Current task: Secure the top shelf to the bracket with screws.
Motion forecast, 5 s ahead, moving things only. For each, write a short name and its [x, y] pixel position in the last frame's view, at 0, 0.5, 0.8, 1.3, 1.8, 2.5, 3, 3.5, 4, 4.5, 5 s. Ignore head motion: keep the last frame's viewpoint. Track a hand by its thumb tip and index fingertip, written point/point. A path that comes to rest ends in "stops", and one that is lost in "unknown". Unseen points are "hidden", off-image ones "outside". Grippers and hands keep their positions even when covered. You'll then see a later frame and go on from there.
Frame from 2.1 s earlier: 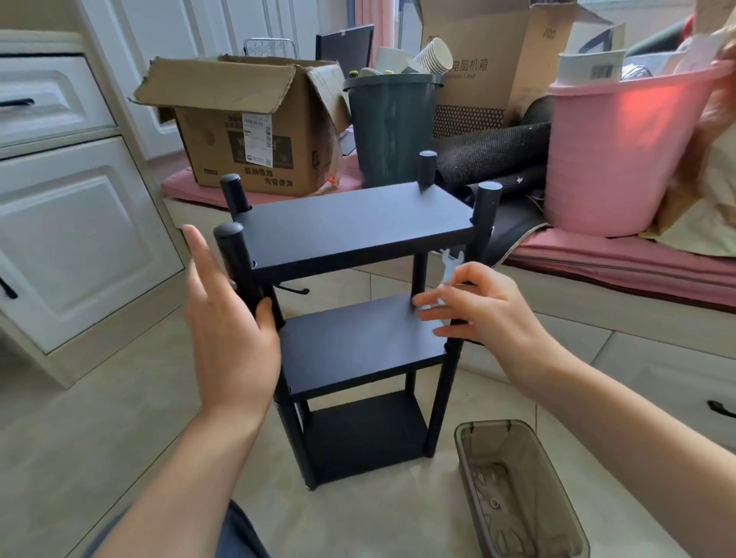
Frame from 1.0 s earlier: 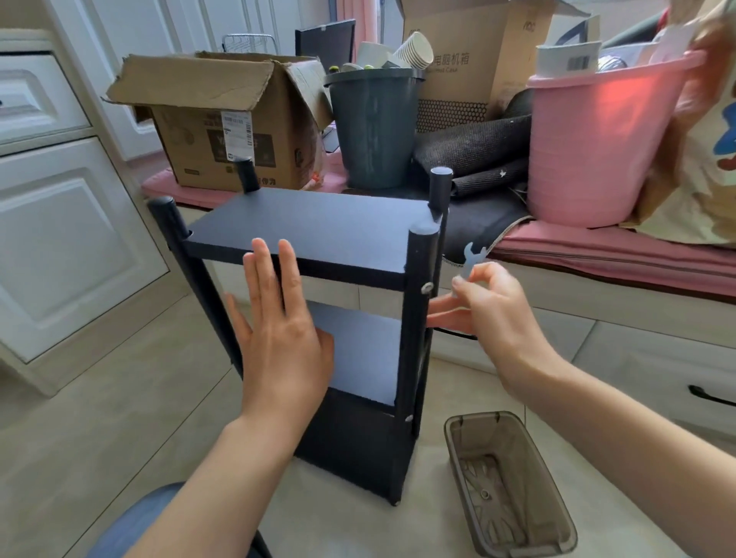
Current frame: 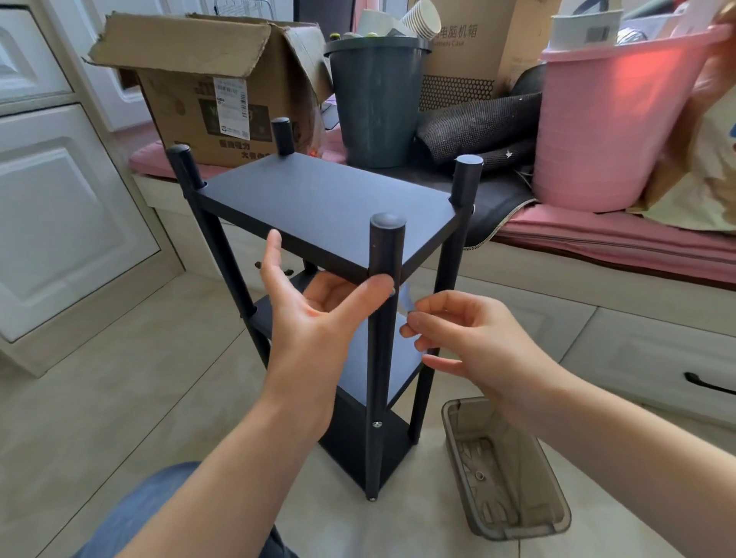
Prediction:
small silver wrench: [406, 304] [405, 292] [409, 282] [406, 283] [394, 288] [399, 285] [403, 283] [393, 289] [395, 291] stops
left hand: [393, 283]/[276, 216] [406, 292]/[286, 242] [404, 294]/[312, 229] [402, 294]/[316, 231] [390, 297]/[317, 232] [380, 299]/[321, 236] [385, 296]/[324, 233] [378, 298]/[326, 236] [376, 295]/[325, 236] [376, 299]/[329, 241] [376, 299]/[331, 242]
right hand: [406, 313]/[403, 317] [395, 293]/[395, 291] [406, 285]/[406, 280] [402, 289]/[404, 286] [388, 292]/[390, 288] [372, 302]/[367, 294] [408, 288]/[400, 282] [394, 291]/[389, 288] [375, 298]/[374, 294] [365, 300]/[357, 288] [403, 307]/[399, 301]

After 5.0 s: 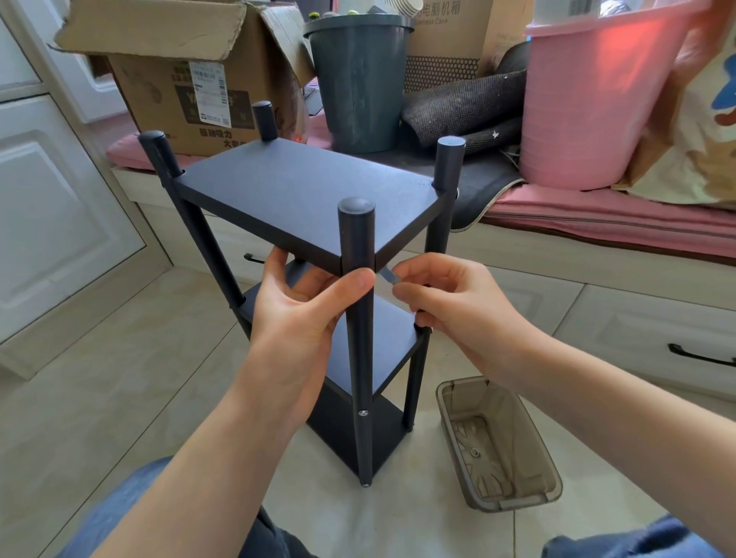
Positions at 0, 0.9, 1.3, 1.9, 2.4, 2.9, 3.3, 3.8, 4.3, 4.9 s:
black three-tier shelf rack: [342, 334] [341, 340] [338, 339] [362, 316] [346, 323] [337, 326] [356, 339] stops
small silver wrench: [389, 276] [482, 214] [467, 211] [473, 229] [430, 265] [397, 271] stops
left hand: [364, 280]/[317, 226] [382, 296]/[323, 235] [376, 299]/[327, 238] [309, 284]/[295, 236] [245, 247]/[240, 214] [296, 253]/[276, 218] [379, 270]/[339, 218] [387, 274]/[342, 224] stops
right hand: [392, 289]/[388, 282] [485, 228]/[481, 220] [468, 227]/[458, 218] [476, 244]/[465, 236] [434, 280]/[423, 270] [396, 282]/[395, 284] [397, 273]/[386, 271] [400, 272]/[383, 273] [397, 274]/[387, 270] [392, 270]/[381, 268]

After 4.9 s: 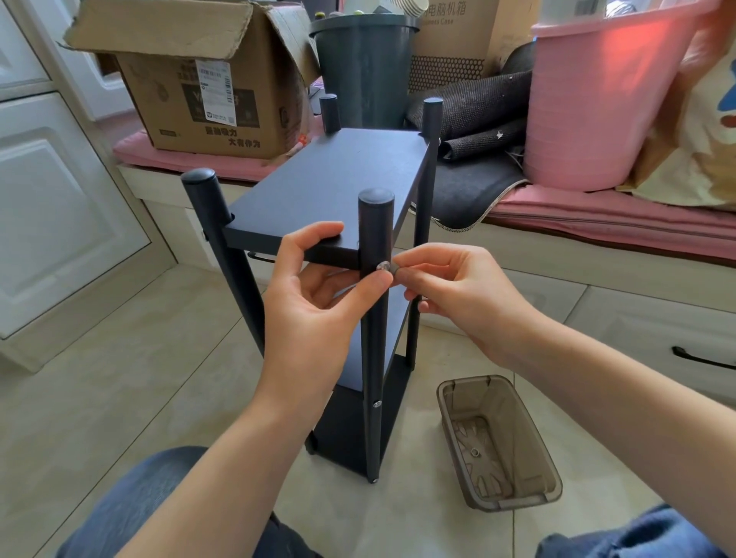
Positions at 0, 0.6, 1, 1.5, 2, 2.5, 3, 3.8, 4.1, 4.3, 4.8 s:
right hand: [394, 268]/[383, 266] [390, 262]/[381, 260] [381, 267]/[373, 266] [376, 275]/[358, 266] [396, 275]/[380, 270] [383, 269]/[374, 263] [380, 278]/[370, 267] [363, 270]/[345, 258] [380, 274]/[367, 268] [395, 268]/[382, 263] [396, 267]/[384, 261]

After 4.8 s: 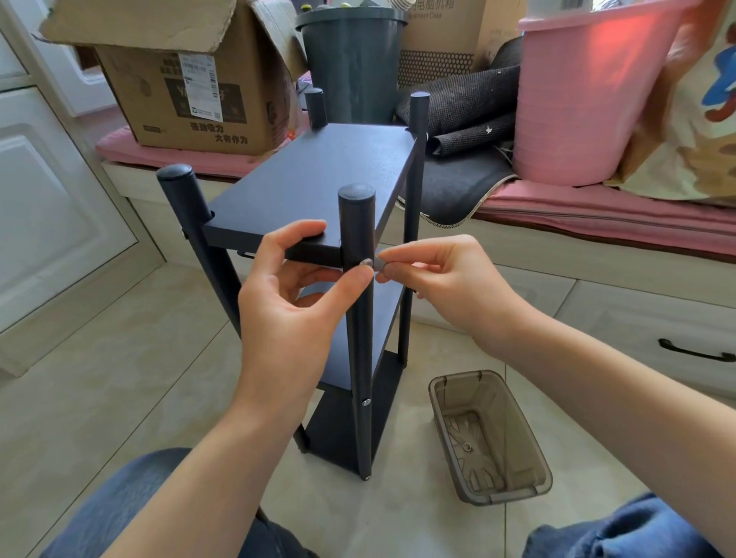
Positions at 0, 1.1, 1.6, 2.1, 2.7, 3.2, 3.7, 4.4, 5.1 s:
black three-tier shelf rack: [340, 334] [338, 334] [335, 335] [335, 336] [354, 332] [325, 324] [348, 335] [368, 329] [369, 334]
small silver wrench: [378, 265] hidden hidden [375, 269] [411, 310] [378, 390] [364, 426] [367, 434] [329, 417]
left hand: [369, 263]/[327, 219] [366, 264]/[322, 219] [361, 267]/[319, 220] [358, 265]/[319, 221] [359, 252]/[314, 206] [282, 310]/[262, 286] [292, 342]/[293, 332] [292, 421]/[293, 414] [301, 395]/[321, 400]
right hand: [382, 263]/[370, 258] [373, 262]/[357, 254] [351, 269]/[332, 256] [381, 282]/[367, 275] [425, 313]/[419, 327] [401, 392]/[394, 399] [381, 438]/[382, 436] [377, 438]/[369, 440] [330, 423]/[324, 420]

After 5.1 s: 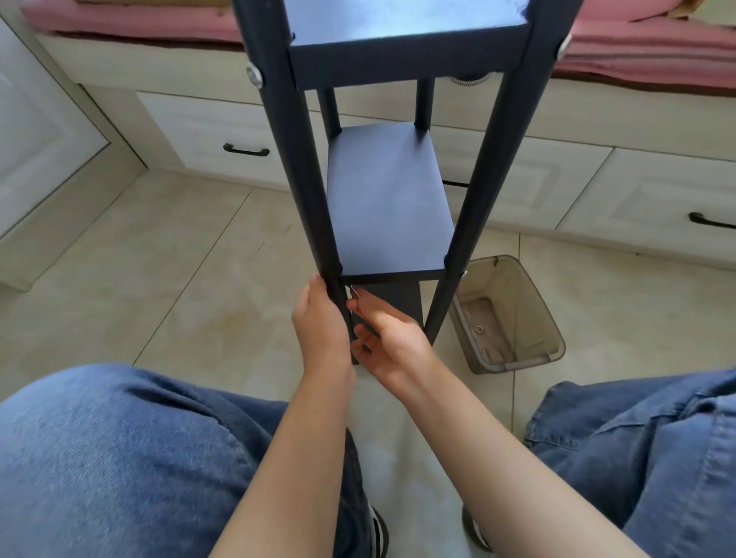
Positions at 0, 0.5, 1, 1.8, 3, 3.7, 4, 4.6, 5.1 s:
black three-tier shelf rack: [389, 201] [388, 202] [387, 203] [387, 202] [424, 201] [394, 181] [395, 184] [392, 193] [388, 189]
small silver wrench: [350, 293] [353, 293] [351, 293] [349, 303] [411, 287] [429, 243] [426, 249] [430, 256] [410, 258]
left hand: [319, 273]/[341, 275] [329, 280]/[334, 266] [336, 271]/[344, 260] [334, 272]/[338, 258] [405, 291]/[408, 277] [412, 246]/[418, 225] [406, 250]/[418, 237] [426, 265]/[422, 247] [378, 249]/[406, 248]
right hand: [351, 300]/[345, 296] [352, 300]/[346, 290] [353, 298]/[342, 291] [348, 283]/[334, 286] [414, 293]/[413, 281] [426, 255]/[422, 247] [426, 262]/[421, 256] [434, 262]/[428, 257] [416, 265]/[411, 256]

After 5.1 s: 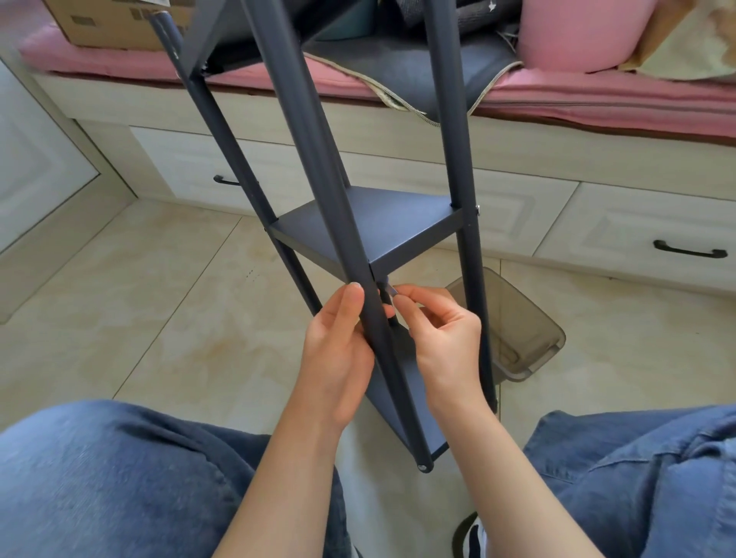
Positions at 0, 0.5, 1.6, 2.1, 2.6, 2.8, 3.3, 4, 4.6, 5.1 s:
small silver wrench: [390, 291] [382, 286] hidden [377, 280] [380, 276] [376, 278] [403, 268] [440, 256] [485, 237] [460, 270]
left hand: [358, 284]/[385, 283] [357, 282]/[381, 273] [351, 277]/[370, 267] [346, 276]/[368, 266] [352, 275]/[372, 267] [353, 271]/[372, 260] [343, 270]/[369, 257] [346, 279]/[361, 272] [354, 294]/[347, 268] [292, 283]/[273, 249]
right hand: [396, 297]/[391, 289] [387, 294]/[380, 297] [369, 291]/[360, 282] [380, 296]/[377, 289] [387, 279]/[380, 274] [383, 284]/[375, 278] [365, 288]/[357, 279] [442, 265]/[436, 263] [471, 248]/[469, 243] [446, 284]/[441, 276]

